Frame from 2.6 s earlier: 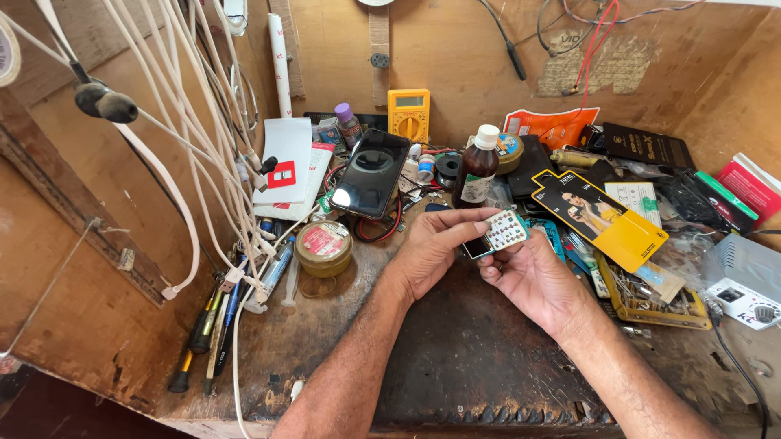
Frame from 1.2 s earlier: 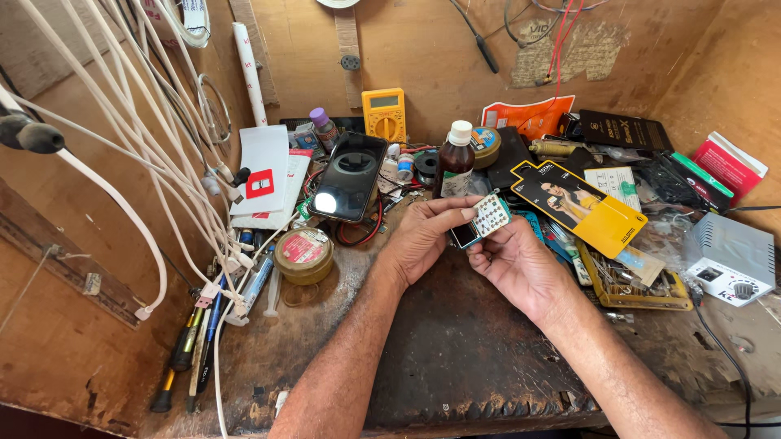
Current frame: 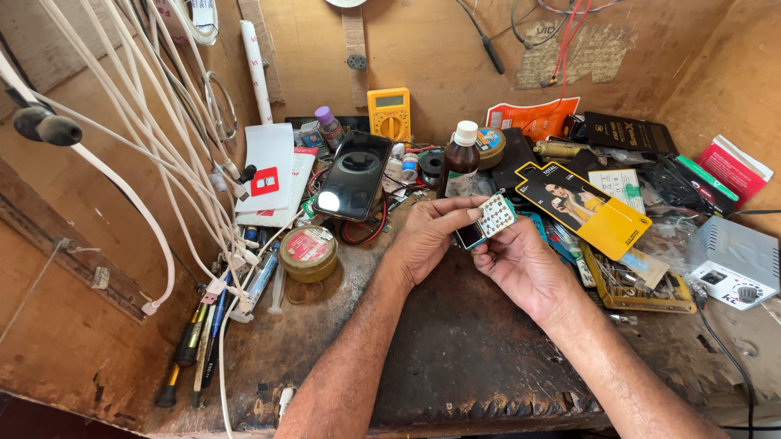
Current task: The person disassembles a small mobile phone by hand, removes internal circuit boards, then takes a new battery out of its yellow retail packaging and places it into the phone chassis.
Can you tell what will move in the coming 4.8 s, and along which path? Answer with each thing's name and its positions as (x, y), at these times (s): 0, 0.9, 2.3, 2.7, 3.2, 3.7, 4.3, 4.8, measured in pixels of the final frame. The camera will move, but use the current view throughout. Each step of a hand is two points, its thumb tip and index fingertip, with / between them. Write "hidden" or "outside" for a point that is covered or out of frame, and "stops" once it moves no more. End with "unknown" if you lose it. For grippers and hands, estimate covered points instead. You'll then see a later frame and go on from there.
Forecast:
teal phone circuit board with screen and keypad: (486, 223) (484, 223) (525, 205) (528, 205) (526, 206) (526, 205) (525, 206) (534, 204)
left hand: (475, 212)/(485, 201) (472, 215)/(483, 202) (498, 234)/(476, 176) (503, 239)/(489, 177) (498, 237)/(488, 176) (496, 234)/(486, 177) (495, 234)/(486, 177) (500, 235)/(494, 178)
right hand: (505, 217)/(491, 223) (507, 214)/(488, 222) (557, 195)/(516, 200) (561, 193)/(520, 198) (562, 197)/(516, 199) (560, 198)/(516, 201) (557, 197)/(516, 202) (577, 198)/(523, 192)

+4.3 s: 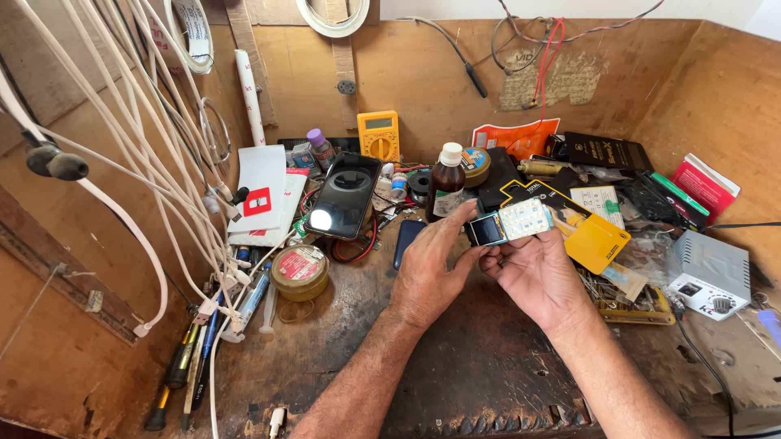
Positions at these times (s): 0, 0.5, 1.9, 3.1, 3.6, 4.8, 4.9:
teal phone circuit board with screen and keypad: (509, 224) (517, 223) (514, 222) (491, 233) (488, 233) (442, 222) (443, 222)
left hand: (480, 251)/(470, 198) (485, 253)/(477, 199) (484, 252)/(476, 199) (495, 258)/(480, 206) (488, 255)/(480, 210) (428, 216)/(452, 210) (428, 216)/(452, 210)
right hand: (539, 215)/(501, 220) (557, 216)/(507, 211) (544, 214)/(505, 218) (520, 227)/(501, 226) (513, 229)/(500, 229) (486, 250)/(483, 247) (482, 252)/(481, 247)

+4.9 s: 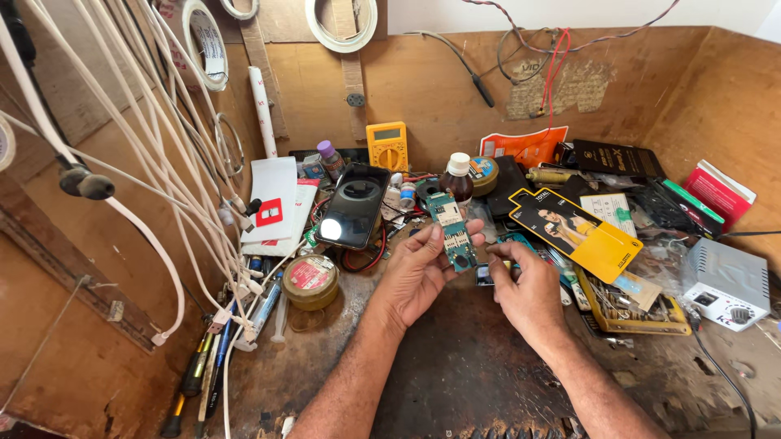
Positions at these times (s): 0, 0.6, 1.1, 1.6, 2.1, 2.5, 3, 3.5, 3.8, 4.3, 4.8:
teal phone circuit board with screen and keypad: (451, 230) (459, 235) (460, 243) (478, 265) (479, 268) (481, 273) (474, 265) (470, 261) stops
small silver metal shield cover: (448, 215) (454, 224) (454, 229) (476, 252) (477, 255) (478, 258) (477, 259) (476, 259) (488, 256) hidden hidden
left hand: (437, 225)/(460, 219) (453, 239)/(463, 220) (453, 235)/(463, 218) (467, 261)/(479, 240) (467, 263)/(481, 244) (471, 265)/(486, 250) (463, 254)/(476, 238) (459, 252)/(475, 233) (452, 245)/(469, 228) (444, 234)/(476, 242) (447, 237)/(475, 241)
right hand: (491, 260)/(490, 254) (470, 267)/(479, 242) (465, 268)/(472, 240) (496, 237)/(486, 236) (496, 240)/(488, 238) (493, 233)/(487, 240) (488, 242)/(483, 247) (473, 272)/(484, 251) (494, 258)/(507, 249) (500, 262)/(499, 254) (497, 266)/(499, 258)

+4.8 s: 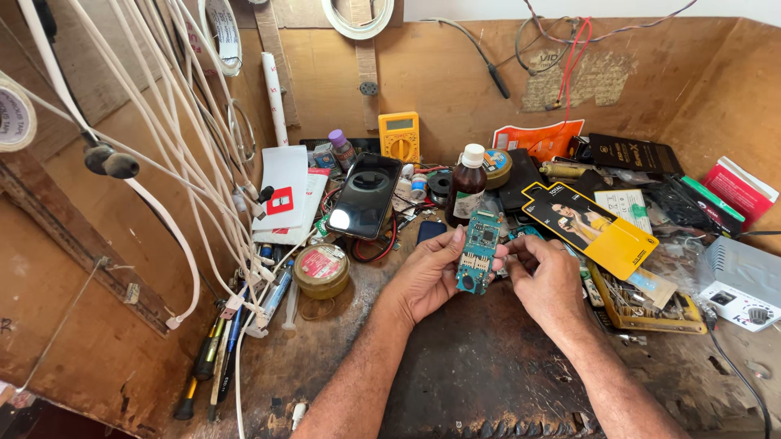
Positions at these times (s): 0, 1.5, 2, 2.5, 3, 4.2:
teal phone circuit board with screen and keypad: (477, 252) (489, 239) (458, 272) stops
left hand: (460, 229)/(488, 234) (461, 242)/(464, 226) (461, 287)/(448, 266) (477, 299)/(449, 274) (470, 305)/(448, 264) (430, 264)/(432, 242)
right hand: (509, 260)/(511, 252) (539, 230)/(538, 222) (489, 270)/(500, 258) (489, 265)/(498, 257) (494, 263)/(497, 254) (498, 265)/(502, 257)

